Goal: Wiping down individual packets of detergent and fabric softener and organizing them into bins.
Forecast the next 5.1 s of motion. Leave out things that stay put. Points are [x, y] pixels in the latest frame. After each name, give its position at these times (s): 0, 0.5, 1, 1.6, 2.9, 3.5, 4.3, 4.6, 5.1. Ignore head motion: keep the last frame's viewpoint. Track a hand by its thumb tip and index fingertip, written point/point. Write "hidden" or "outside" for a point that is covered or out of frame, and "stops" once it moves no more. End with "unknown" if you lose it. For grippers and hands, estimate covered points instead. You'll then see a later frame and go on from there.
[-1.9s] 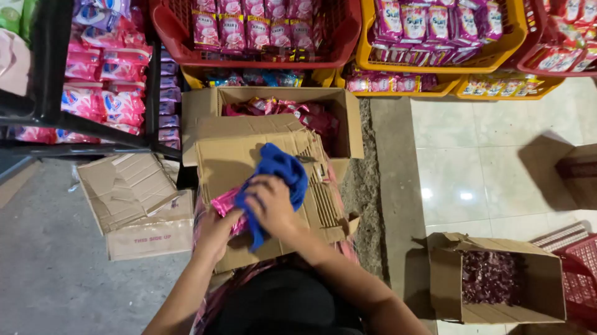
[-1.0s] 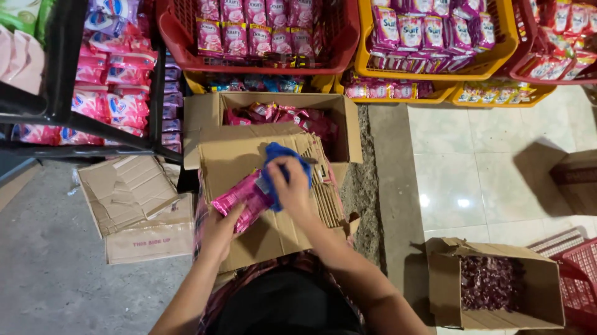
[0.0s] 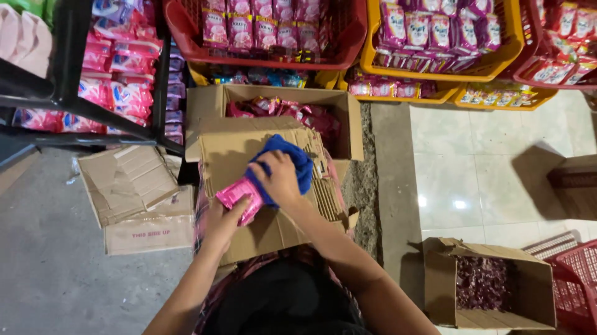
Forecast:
blue cloth: [285, 166] [277, 173] [285, 163] [290, 165] [295, 165] [271, 173] [279, 168] [275, 173] [282, 162]
stack of pink Downy sachets: [241, 198] [240, 198] [239, 198] [243, 196] [242, 190] [239, 193] [236, 198] [228, 201] [240, 193]
left hand: [247, 199]/[243, 191] [240, 201]/[234, 192] [242, 200]/[238, 190] [244, 200]/[239, 187] [236, 196]/[232, 187] [238, 211]/[232, 192] [246, 207]/[236, 191] [241, 210]/[236, 190] [245, 207]/[233, 188]
right hand: [251, 166]/[257, 162] [219, 198]/[224, 189] [258, 165]/[264, 163] [268, 160]/[273, 158] [276, 152]/[280, 150] [226, 198]/[225, 185] [243, 175]/[249, 165] [228, 193]/[233, 183] [261, 159]/[266, 153]

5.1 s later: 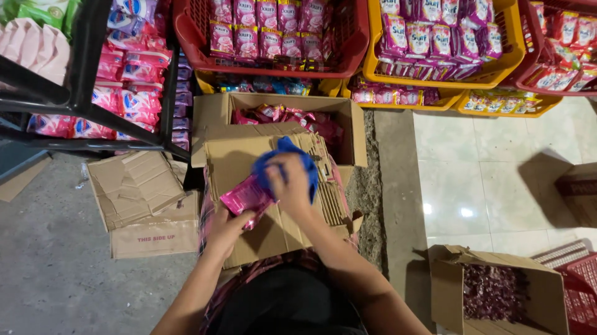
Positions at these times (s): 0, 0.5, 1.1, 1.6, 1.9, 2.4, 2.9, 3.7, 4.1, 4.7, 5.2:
blue cloth: [287, 169] [289, 175] [279, 176] [295, 172] [288, 218] [290, 197] [290, 203] stops
stack of pink Downy sachets: [246, 199] [256, 195] [236, 213] [249, 197] [252, 196] [255, 192] stops
left hand: [251, 214]/[240, 195] [253, 216]/[239, 196] [252, 214]/[236, 194] [253, 211]/[235, 195] [251, 215]/[236, 194] [259, 207]/[241, 188] [258, 207]/[243, 189] [260, 204]/[244, 185] [260, 203]/[243, 184] [259, 202]/[243, 183] [259, 206]/[246, 188]
right hand: [268, 166]/[273, 160] [289, 158]/[283, 155] [239, 209]/[240, 189] [311, 155]/[309, 151] [310, 179]/[306, 163] [277, 199]/[294, 165] [280, 201]/[285, 174] [281, 199]/[287, 174] [282, 197]/[287, 173] [281, 197]/[286, 172] [293, 188]/[308, 165]

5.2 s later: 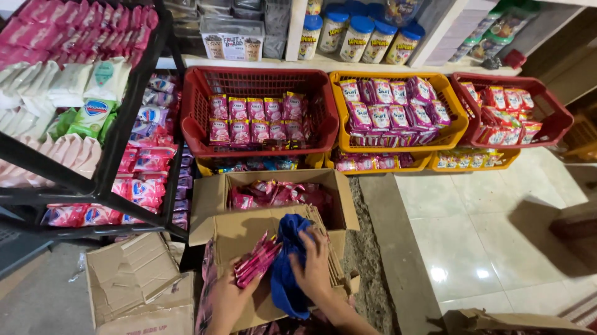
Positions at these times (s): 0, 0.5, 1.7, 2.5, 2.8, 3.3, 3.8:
blue cloth: [291, 265] [293, 275] [281, 278] [288, 280] [272, 271] [283, 273] [284, 273]
stack of pink Downy sachets: [257, 261] [257, 266] [244, 304] [247, 280] [231, 295] [241, 288] [241, 286]
left hand: [259, 273]/[246, 257] [258, 279]/[243, 261] [263, 322]/[253, 287] [253, 305]/[235, 282] [250, 309]/[220, 275] [252, 304]/[225, 270] [252, 303]/[223, 270]
right hand: [291, 253]/[302, 230] [302, 230]/[303, 227] [257, 280]/[259, 273] [275, 249]/[282, 243] [241, 276]/[246, 259] [256, 272]/[254, 261] [260, 274]/[260, 261]

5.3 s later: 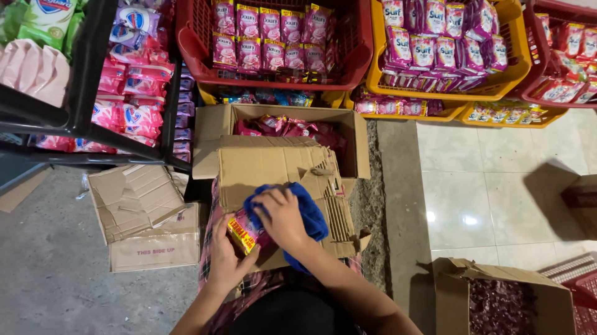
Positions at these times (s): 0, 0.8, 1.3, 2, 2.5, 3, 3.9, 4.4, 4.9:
blue cloth: [294, 220] [300, 228] [302, 228] [304, 247] [304, 247] [304, 247] [304, 247] hidden hidden
stack of pink Downy sachets: [248, 230] [256, 226] [252, 229] [258, 228] [258, 208] [262, 208] [264, 200] [271, 138] [283, 109]
left hand: [256, 249]/[226, 215] [255, 247]/[226, 215] [255, 248]/[226, 215] [253, 253]/[216, 211] [252, 231]/[214, 193] [255, 229]/[238, 193] [243, 222]/[238, 189] unknown
right hand: [253, 215]/[253, 206] [274, 195]/[274, 185] [270, 204]/[266, 195] [275, 228]/[277, 200] [273, 219]/[279, 183] [269, 221]/[275, 183] [275, 224]/[275, 191] [294, 165]/[284, 161] [300, 144]/[297, 136]

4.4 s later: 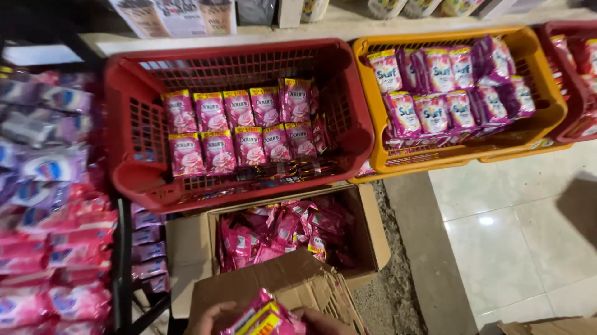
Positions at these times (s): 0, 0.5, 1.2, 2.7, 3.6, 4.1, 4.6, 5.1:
stack of pink Downy sachets: [265, 318] [275, 265] [301, 136] [306, 142] stops
flat cardboard sheet with torn edge: [272, 298] [272, 298] [272, 298] outside [266, 330] [267, 326] [269, 313] [265, 315]
right hand: [303, 331]/[287, 317] [305, 287]/[297, 258] [303, 152]/[315, 137] [304, 272]/[319, 263] [330, 222]/[324, 215] [309, 257]/[319, 257] [319, 258]/[321, 261] [308, 263]/[306, 264]

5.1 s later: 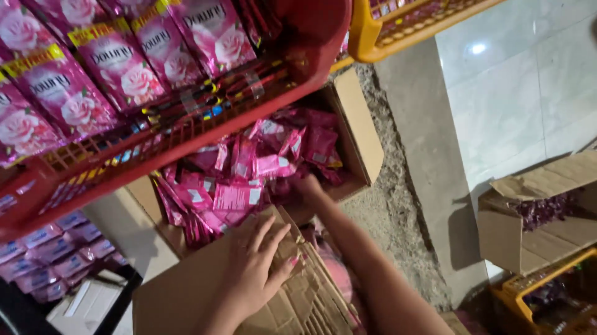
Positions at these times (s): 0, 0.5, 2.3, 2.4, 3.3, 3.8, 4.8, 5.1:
stack of red Downy sachets: hidden hidden [273, 288] outside outside outside outside outside
flat cardboard sheet with torn edge: [243, 284] [239, 278] hidden hidden outside stops
right hand: [291, 173]/[289, 172] [303, 178]/[308, 168] [308, 299]/[302, 294] outside/[310, 331] outside outside outside outside

